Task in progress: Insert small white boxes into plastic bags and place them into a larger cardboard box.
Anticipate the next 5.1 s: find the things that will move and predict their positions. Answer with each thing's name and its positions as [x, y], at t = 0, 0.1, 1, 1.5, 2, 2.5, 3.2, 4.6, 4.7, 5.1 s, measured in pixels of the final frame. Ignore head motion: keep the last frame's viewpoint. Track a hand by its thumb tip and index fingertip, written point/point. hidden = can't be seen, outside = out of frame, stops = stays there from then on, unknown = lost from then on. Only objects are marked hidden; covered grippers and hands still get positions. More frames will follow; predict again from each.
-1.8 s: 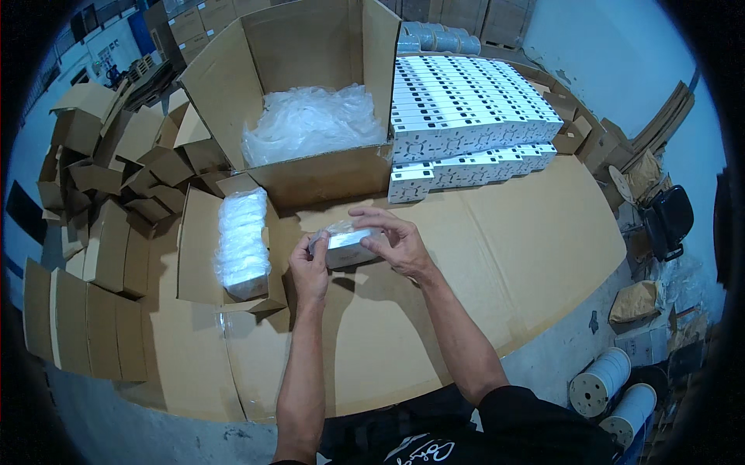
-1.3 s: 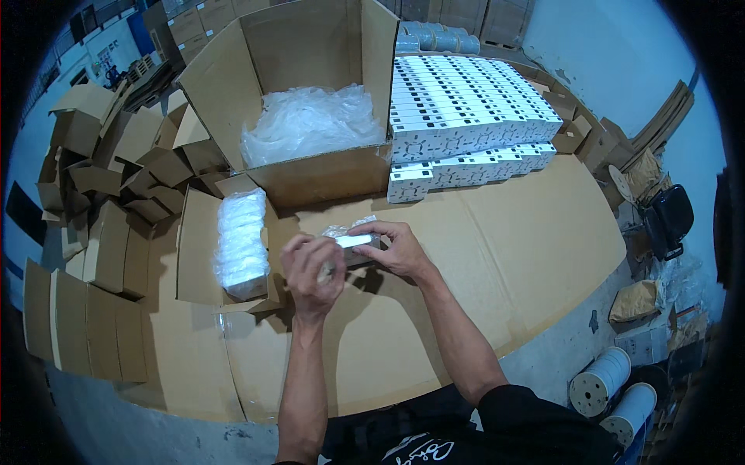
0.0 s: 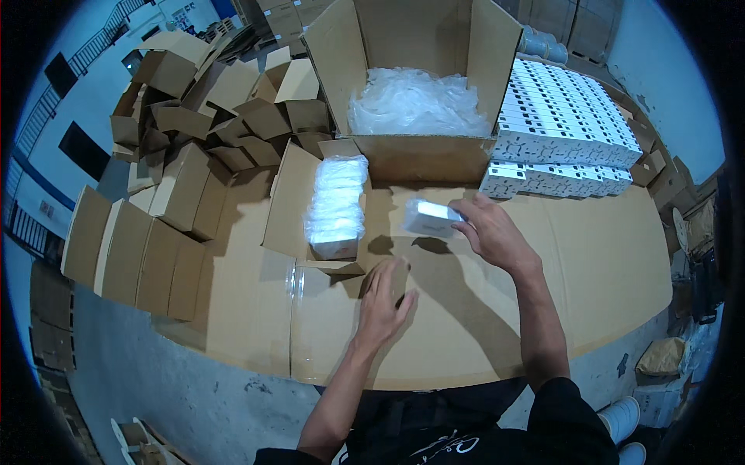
small white box in plastic bag: [432, 217] [413, 210] [319, 248] [326, 255] [331, 256] stops
small white box with logo: [501, 184] [501, 184] [501, 184] [501, 184] [501, 184] [501, 184] [497, 194] [435, 207] stops
left hand: [412, 292]/[396, 259] [400, 320]/[390, 290] [366, 351]/[368, 338] [366, 351]/[369, 340] [369, 347]/[371, 327] [424, 267]/[424, 244] [426, 231]/[425, 212] [415, 221]/[407, 201] [417, 219]/[406, 198] [424, 157]/[420, 151]
right hand: [457, 226]/[454, 214] [445, 222]/[442, 205] [350, 252]/[343, 239] [346, 260]/[340, 253] [356, 264]/[338, 239] [501, 203]/[505, 177] [503, 204]/[505, 188] [447, 225]/[461, 201] [449, 229]/[462, 197] [468, 236]/[472, 212]

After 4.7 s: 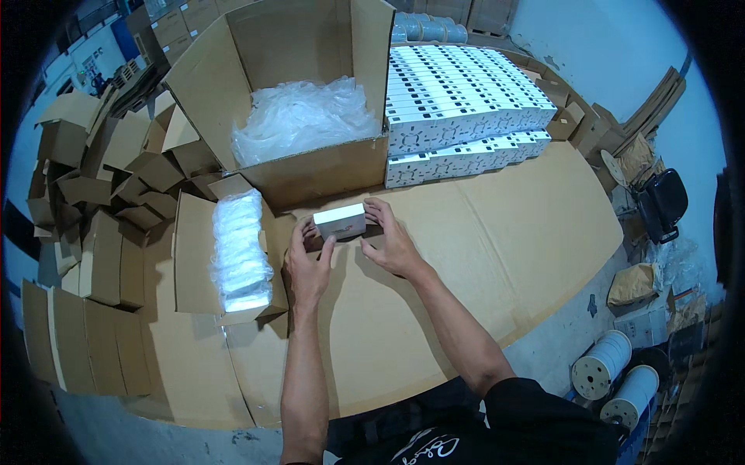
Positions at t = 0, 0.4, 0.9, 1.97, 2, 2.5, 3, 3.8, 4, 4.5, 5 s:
clear plastic bag: hidden hidden hidden [291, 66] [290, 63] [305, 73] [355, 225] [364, 263] [359, 267] [365, 281] [351, 283]
left hand: [327, 239]/[311, 220] [313, 176]/[308, 169] [316, 104]/[307, 95] [283, 45]/[276, 57] [282, 42]/[275, 56] [298, 39]/[282, 49] [322, 180]/[318, 197] [341, 280]/[345, 280] [338, 276]/[342, 273] [334, 263]/[337, 263] [307, 260]/[313, 264]
right hand: [362, 240]/[368, 203] [385, 241]/[383, 215] [379, 246]/[378, 225] [379, 244]/[378, 226] [379, 244]/[377, 227] [379, 243]/[377, 226] [394, 243]/[381, 238] [391, 273]/[392, 274] [387, 282]/[388, 282] [378, 269]/[376, 265] [375, 263]/[379, 267]

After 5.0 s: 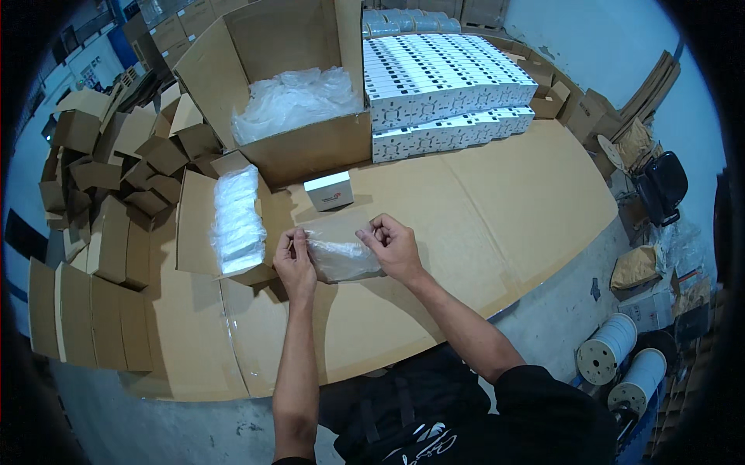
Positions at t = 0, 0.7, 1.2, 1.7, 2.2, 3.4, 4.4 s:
small white box with logo: [329, 192] [329, 192] [329, 192] [329, 192] [329, 192] [333, 178] [317, 205]
clear plastic bag: [341, 250] [347, 247] [346, 253] [346, 245] [344, 236] [332, 236] [326, 227]
left hand: [299, 229]/[306, 233] [341, 241]/[324, 238] [353, 244]/[325, 232] [363, 258]/[328, 228] [359, 259]/[325, 227] [346, 251]/[314, 224] [313, 214]/[311, 212]
right hand: [363, 231]/[368, 235] [366, 228]/[379, 217] [349, 228]/[350, 217] [342, 231]/[343, 224] [358, 170]/[348, 159] [354, 179]/[362, 169] [341, 200]/[338, 199]

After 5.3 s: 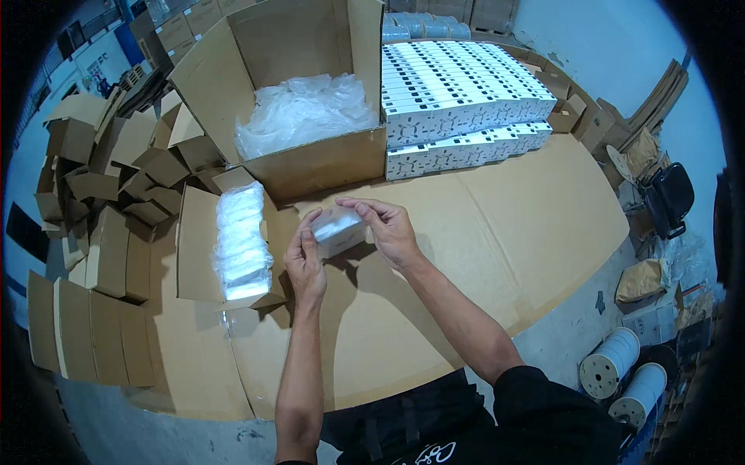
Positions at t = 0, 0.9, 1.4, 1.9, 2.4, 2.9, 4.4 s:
small white box with logo: [338, 232] [343, 238] [343, 238] [345, 235] [342, 239] [349, 213] [238, 270]
clear plastic bag: [338, 229] [342, 235] [343, 235] [345, 233] [342, 238] [346, 211] [234, 268]
left hand: [306, 227]/[319, 213] [318, 229]/[316, 237] [319, 228]/[309, 229] [339, 241]/[331, 227] [342, 239]/[331, 226] [352, 292]/[314, 262] [334, 351]/[320, 335]
right hand: [355, 207]/[342, 199] [351, 223]/[351, 213] [358, 237]/[348, 223] [358, 234]/[352, 219] [362, 235]/[352, 219] [369, 219]/[362, 203] [263, 269]/[231, 265]

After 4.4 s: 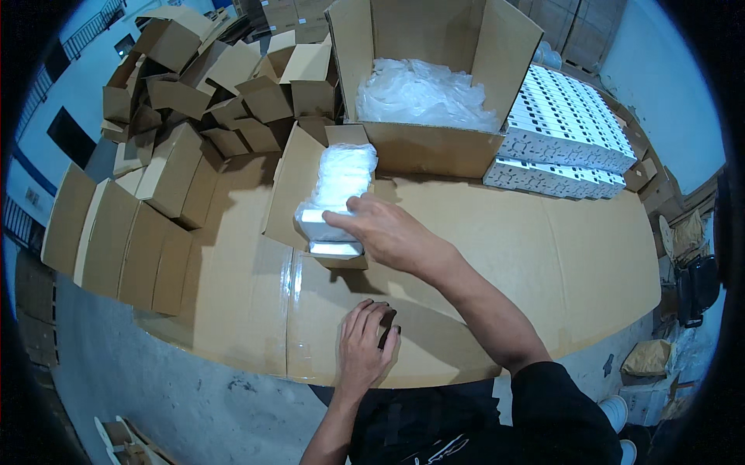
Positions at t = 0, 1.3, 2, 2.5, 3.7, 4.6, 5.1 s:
small white box in plastic bag: [334, 249] [334, 249] [339, 282] [388, 307] hidden hidden hidden
small white box with logo: [327, 224] [341, 232] [342, 265] [386, 294] hidden hidden hidden
clear plastic bag: [324, 222] [341, 231] [342, 264] [387, 292] hidden hidden hidden
small cardboard box with flip lid: [329, 199] [336, 199] [368, 232] [436, 286] [441, 285] [446, 297] [445, 296]
left hand: [393, 330]/[386, 310] [381, 250]/[304, 252] [362, 283]/[309, 254] [406, 327]/[366, 267] [418, 309]/[393, 278] [420, 325]/[379, 292] [415, 324]/[384, 298]
right hand: [358, 231]/[327, 217] [429, 235]/[408, 198] [456, 299]/[466, 261] [461, 330]/[491, 308] [467, 311]/[483, 305] [458, 333]/[471, 324] [442, 337]/[454, 323]

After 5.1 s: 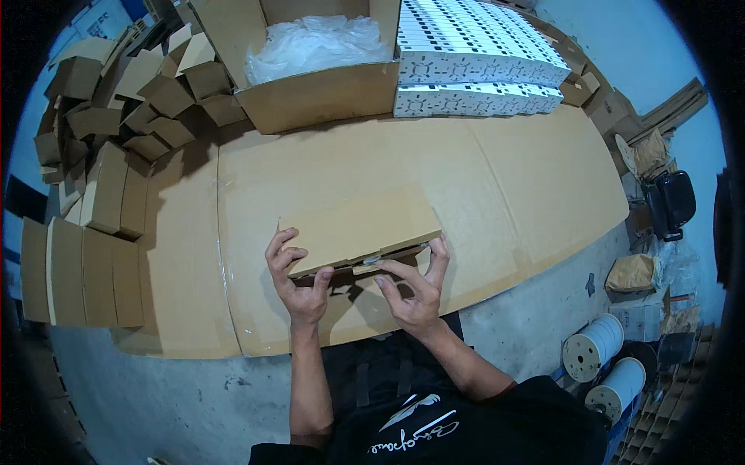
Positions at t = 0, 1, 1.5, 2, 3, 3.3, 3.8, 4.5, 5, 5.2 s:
small cardboard box with flip lid: [359, 235] [361, 232] [361, 230] [361, 228] [355, 226] [355, 226] [354, 224] [352, 225] [269, 209] [145, 211]
left hand: [336, 271]/[301, 251] [305, 274]/[303, 258] [305, 274]/[303, 257] [304, 273]/[301, 256] [354, 272]/[347, 267] [355, 268]/[348, 263] [348, 265]/[342, 259] [332, 267]/[301, 222] [277, 263]/[221, 235] [165, 267]/[113, 264]
right hand: [377, 281]/[382, 263] [424, 247]/[427, 231] [426, 237]/[431, 228] [426, 239]/[430, 233] [377, 272]/[376, 266] [375, 267]/[376, 259] [377, 257]/[383, 253] [444, 229]/[451, 208] [461, 224]/[461, 208] [460, 222]/[460, 208]

